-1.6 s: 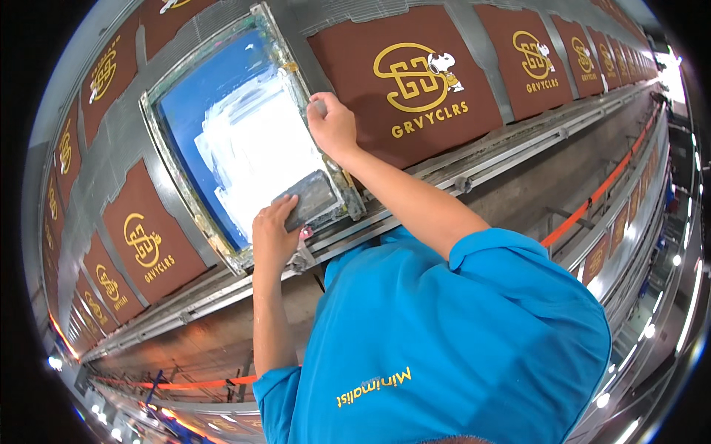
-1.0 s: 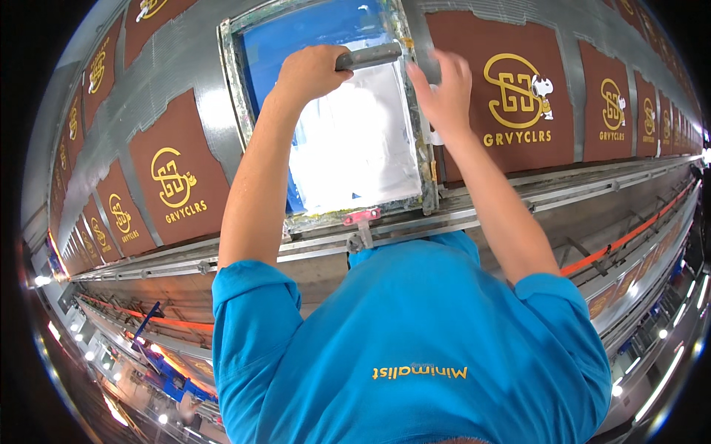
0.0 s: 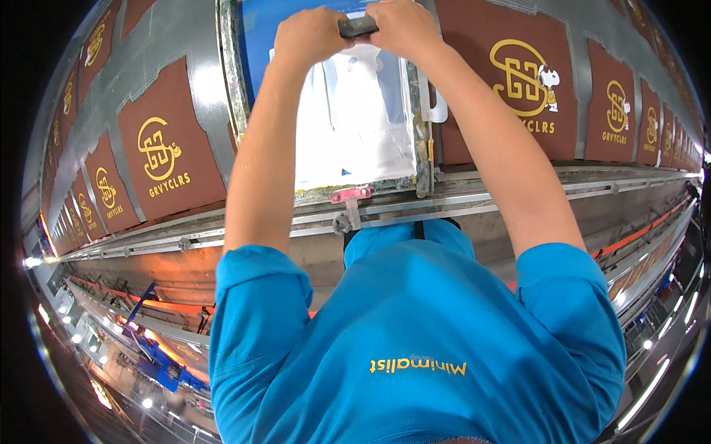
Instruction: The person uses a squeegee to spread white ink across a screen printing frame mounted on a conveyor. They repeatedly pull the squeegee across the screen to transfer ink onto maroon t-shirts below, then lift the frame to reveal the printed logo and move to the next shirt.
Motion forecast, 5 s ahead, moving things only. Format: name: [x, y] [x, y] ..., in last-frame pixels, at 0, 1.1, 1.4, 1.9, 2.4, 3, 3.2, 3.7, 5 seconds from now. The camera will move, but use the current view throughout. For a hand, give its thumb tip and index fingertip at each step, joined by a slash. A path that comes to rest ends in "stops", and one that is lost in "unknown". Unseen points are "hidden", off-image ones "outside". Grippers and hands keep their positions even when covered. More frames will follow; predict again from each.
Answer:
blue screen printing frame: [328, 87] [325, 74] [304, 92] [155, 141] [144, 151] [140, 155] [140, 155] [140, 155] [115, 172]
dark gray squeegee: [355, 27] [360, 92] [363, 174] [186, 199] [139, 149] [142, 130] [155, 195] [142, 132] [157, 219]
left hand: [346, 49]/[340, 39] [345, 112]/[360, 86] [346, 203]/[353, 169] [186, 220]/[178, 198] [134, 165]/[135, 152] [142, 142]/[142, 134] [152, 194]/[152, 186] [141, 141]/[142, 132] [158, 236]/[150, 217]
right hand: [368, 42]/[377, 32] [425, 63]/[428, 60] [407, 51]/[415, 51] [195, 112]/[206, 101] [175, 132]/[185, 119] [149, 135]/[146, 127] [164, 190]/[155, 184] [149, 134]/[145, 129] [147, 123]/[158, 114]

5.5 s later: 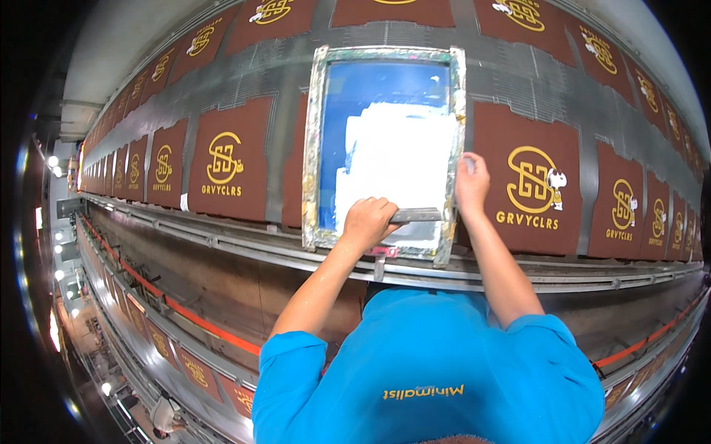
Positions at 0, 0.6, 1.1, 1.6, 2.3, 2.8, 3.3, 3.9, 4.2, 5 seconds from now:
blue screen printing frame: [386, 150] [370, 151] [372, 149] [371, 152] [371, 152] [371, 152] [367, 145] [266, 150] [234, 153] [233, 156]
dark gray squeegee: [405, 215] [392, 196] [402, 131] [397, 154] [395, 162] [391, 221] [393, 183] [291, 207] [243, 205] [248, 124]
left hand: [402, 225]/[393, 215] [389, 205]/[383, 188] [394, 141]/[389, 131] [388, 165]/[386, 155] [387, 168]/[386, 160] [369, 222]/[386, 208] [372, 192]/[389, 175] [277, 222]/[286, 204] [233, 214]/[241, 200] [241, 134]/[248, 127]
right hand: [463, 160]/[467, 155] [442, 162]/[450, 159] [439, 163]/[450, 160] [408, 164]/[415, 157] [407, 169]/[412, 162] [444, 155]/[455, 151] [441, 154]/[447, 151] [338, 140]/[347, 135] [281, 148]/[292, 145] [249, 130]/[257, 121]

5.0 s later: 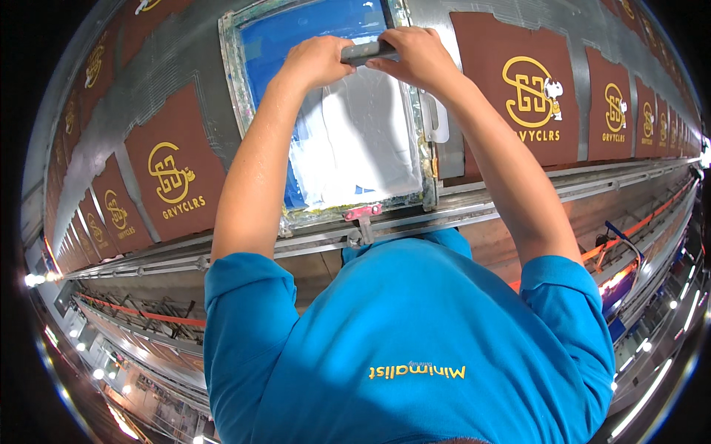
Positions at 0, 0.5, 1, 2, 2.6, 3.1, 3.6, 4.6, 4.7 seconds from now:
blue screen printing frame: [328, 111] [328, 111] [328, 111] [323, 92] [192, 159] [182, 168] [178, 165] [170, 172] [170, 172]
dark gray squeegee: [362, 51] [373, 150] [372, 137] [375, 150] [231, 208] [208, 201] [173, 133] [176, 147] [168, 129]
left hand: [349, 70]/[353, 57] [364, 160]/[367, 148] [360, 145]/[367, 126] [354, 174]/[373, 145] [228, 221]/[218, 210] [207, 215]/[204, 194] [175, 144]/[166, 134] [174, 157]/[170, 151] [169, 140]/[163, 136]
right hand: [376, 61]/[388, 45] [388, 151]/[396, 137] [389, 137]/[394, 125] [425, 80]/[429, 75] [258, 120]/[265, 109] [220, 138]/[230, 127] [222, 140]/[232, 128] [182, 154]/[186, 143] [175, 140]/[178, 130]

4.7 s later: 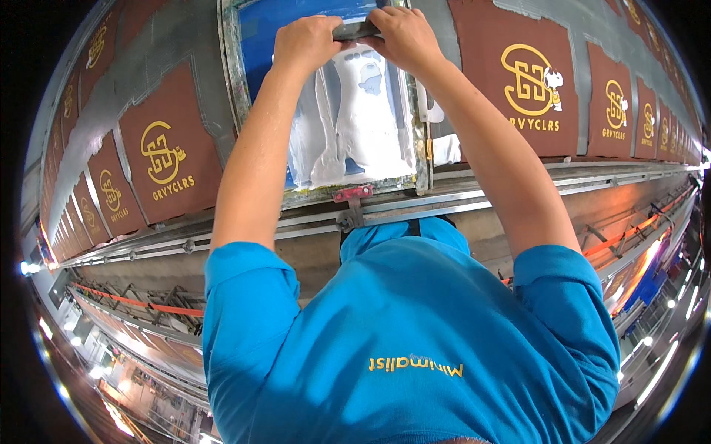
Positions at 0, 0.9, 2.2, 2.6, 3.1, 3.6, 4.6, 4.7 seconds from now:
blue screen printing frame: [324, 89] [324, 77] [178, 139] [164, 148] stops
dark gray squeegee: [355, 30] [361, 65] [176, 136] [166, 108] [183, 184] [178, 153] [156, 129] [156, 132]
left hand: [347, 45]/[334, 37] [343, 85]/[350, 67] [171, 151]/[174, 137] [165, 120]/[168, 109] [178, 189]/[181, 181] [170, 158]/[174, 152] [146, 149]/[155, 128] [148, 152]/[156, 130]
right hand: [363, 45]/[379, 35] [422, 67]/[429, 62] [215, 123]/[227, 108] [167, 111]/[175, 89] [189, 183]/[189, 177] [184, 149]/[186, 144] [195, 127]/[205, 111] [193, 129]/[204, 112]

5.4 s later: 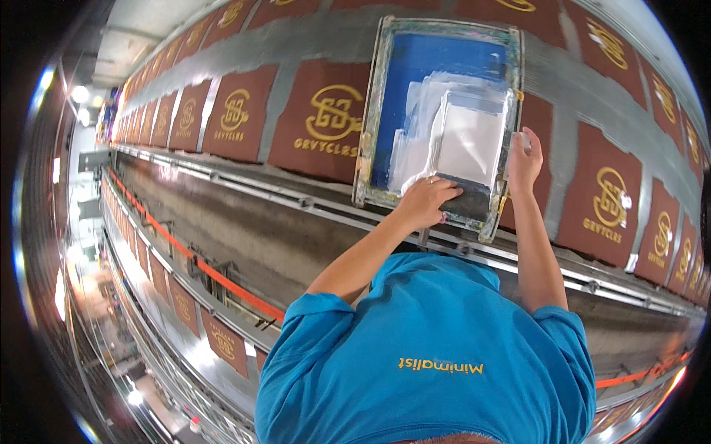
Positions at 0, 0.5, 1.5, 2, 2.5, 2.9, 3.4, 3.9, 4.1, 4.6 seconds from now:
blue screen printing frame: [441, 120] [431, 126] [424, 131] [424, 131] [424, 131] [428, 127] [426, 122] [353, 111] [298, 116] [290, 118]
dark gray squeegee: [460, 196] [444, 202] [455, 125] [450, 109] [441, 188] [449, 170] [444, 178] [360, 176] [303, 168] [289, 121]
left hand: [442, 217]/[456, 190] [427, 206]/[442, 191] [442, 126]/[444, 124] [442, 119]/[442, 113] [425, 191]/[441, 178] [429, 168]/[448, 165] [422, 187]/[443, 172] [344, 197]/[355, 168] [290, 181]/[299, 161] [276, 129]/[285, 120]
right hand: [513, 135]/[519, 130] [499, 144]/[507, 140] [457, 131]/[467, 129] [455, 120]/[468, 118] [450, 187]/[461, 176] [495, 142]/[501, 142] [496, 139]/[501, 139] [413, 115]/[423, 113] [344, 114]/[354, 109] [328, 118]/[341, 113]

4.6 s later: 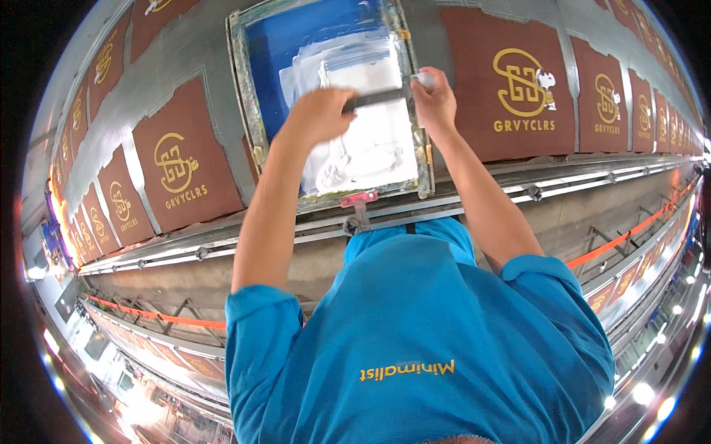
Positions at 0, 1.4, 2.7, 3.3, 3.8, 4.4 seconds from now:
blue screen printing frame: [330, 98] [332, 103] [327, 94] [307, 105] [180, 158] [183, 161]
dark gray squeegee: [367, 100] [359, 74] [360, 65] [368, 171] [212, 206] [181, 123]
left hand: [350, 118]/[353, 101] [345, 83]/[344, 77] [351, 87]/[350, 67] [359, 199]/[359, 167] [212, 224]/[211, 203] [175, 138]/[180, 123]
right hand: [414, 82]/[422, 72] [368, 77]/[378, 68] [419, 72]/[422, 71] [396, 56]/[405, 53] [228, 126]/[238, 116] [220, 136]/[232, 123]

